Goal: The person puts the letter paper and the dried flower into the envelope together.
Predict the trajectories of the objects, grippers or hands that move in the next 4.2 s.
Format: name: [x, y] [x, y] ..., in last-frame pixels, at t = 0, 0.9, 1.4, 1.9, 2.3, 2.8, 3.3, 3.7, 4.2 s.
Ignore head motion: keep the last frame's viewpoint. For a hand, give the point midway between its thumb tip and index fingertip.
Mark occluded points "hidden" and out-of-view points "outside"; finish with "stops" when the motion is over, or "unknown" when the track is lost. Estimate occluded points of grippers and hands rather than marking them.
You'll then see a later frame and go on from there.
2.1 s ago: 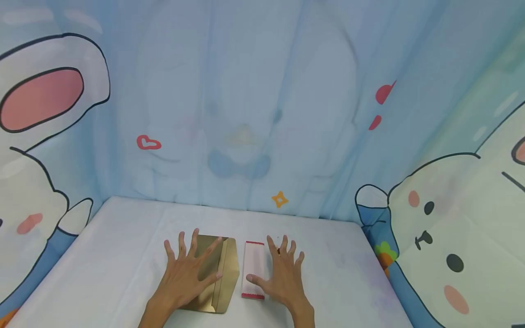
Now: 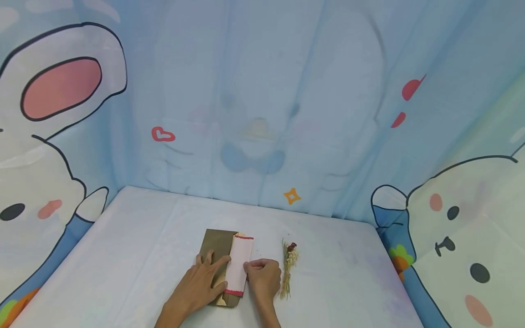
right hand: [263, 261] [257, 261] [254, 260] [253, 260] [251, 259] [247, 259] stops

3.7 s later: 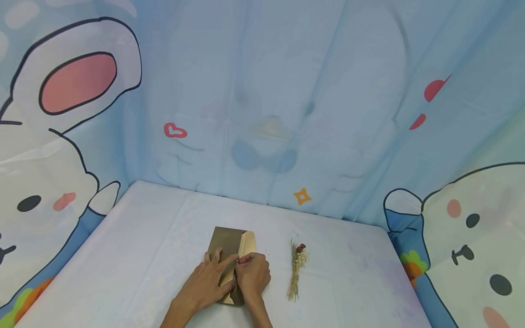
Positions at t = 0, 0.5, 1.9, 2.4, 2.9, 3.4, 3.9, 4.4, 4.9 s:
small dried flower bunch: [296, 267] [296, 267] [289, 262] [279, 262] [272, 262] [263, 262] [258, 261] [254, 264] [251, 263]
right hand: [255, 259] [253, 259] [303, 263] [293, 261] [286, 260] [278, 261] [272, 260] [268, 262] [265, 262]

